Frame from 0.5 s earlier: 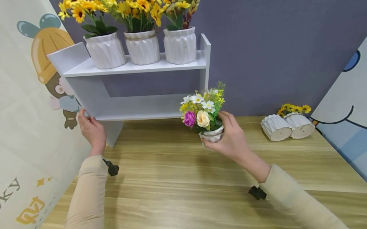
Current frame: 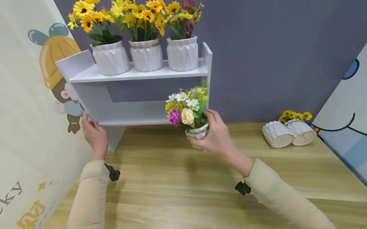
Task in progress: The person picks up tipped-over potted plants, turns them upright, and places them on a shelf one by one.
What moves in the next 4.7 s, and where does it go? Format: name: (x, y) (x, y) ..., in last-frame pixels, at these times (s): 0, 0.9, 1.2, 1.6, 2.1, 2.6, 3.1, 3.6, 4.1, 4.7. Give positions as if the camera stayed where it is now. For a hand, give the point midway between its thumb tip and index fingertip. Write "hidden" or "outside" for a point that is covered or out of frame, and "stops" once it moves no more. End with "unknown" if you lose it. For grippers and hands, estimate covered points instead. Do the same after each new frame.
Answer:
white pot with mixed pink, cream and white flowers: (196, 128) (182, 114) (181, 109) (181, 103) (182, 101) stops
right hand: (197, 125) (184, 112) (182, 106) (182, 100) (183, 97) (183, 98) (184, 98) (187, 103) (192, 108) (209, 116)

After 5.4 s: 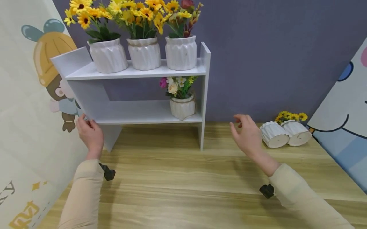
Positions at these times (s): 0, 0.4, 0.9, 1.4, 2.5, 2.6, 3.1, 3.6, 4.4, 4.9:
right hand: (235, 121) (249, 122) (261, 123) (269, 125) (267, 127) (266, 127) (265, 130) (267, 132) (270, 134) (277, 135)

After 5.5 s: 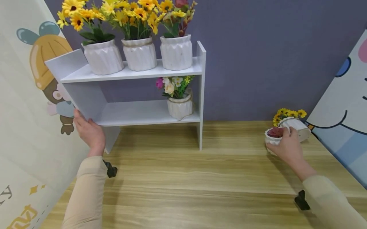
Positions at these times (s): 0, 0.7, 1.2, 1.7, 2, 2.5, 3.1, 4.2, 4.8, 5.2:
white pot with red succulent: (275, 141) (279, 146) (279, 146) (279, 146) (280, 147) (276, 147) (260, 146) (226, 141) (204, 141) (188, 136)
right hand: (280, 137) (287, 142) (286, 142) (287, 141) (287, 141) (282, 142) (265, 140) (227, 135) (204, 135) (187, 132)

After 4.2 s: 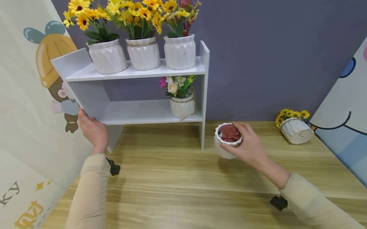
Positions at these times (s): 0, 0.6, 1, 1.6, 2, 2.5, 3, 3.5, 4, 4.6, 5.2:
white pot with red succulent: (228, 141) (207, 140) (191, 136) (176, 127) (166, 122) (159, 117) (150, 114) (147, 111) (146, 106) stops
right hand: (229, 135) (207, 135) (190, 131) (175, 120) (164, 114) (157, 109) (148, 106) (146, 102) (146, 96) (147, 96) (151, 104)

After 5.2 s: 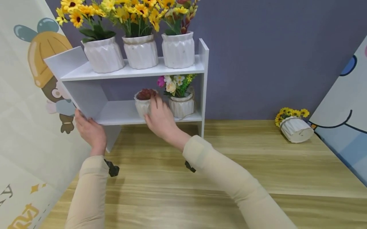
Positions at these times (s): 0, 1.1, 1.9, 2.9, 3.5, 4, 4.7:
right hand: (149, 104) (166, 122) (206, 127) (253, 132) (278, 127) (285, 122) (286, 125)

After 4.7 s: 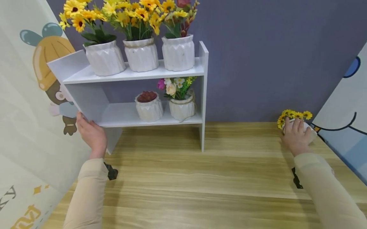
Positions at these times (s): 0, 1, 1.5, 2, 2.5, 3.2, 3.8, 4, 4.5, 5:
white pot with small yellow sunflowers: (298, 128) (293, 129) (293, 130) (292, 131) (289, 132) (281, 131) (279, 134) (278, 135) (279, 137) (282, 138)
right hand: (288, 127) (293, 132) (294, 132) (295, 135) (295, 136) (289, 135) (287, 135) (286, 137) (289, 139) (291, 140)

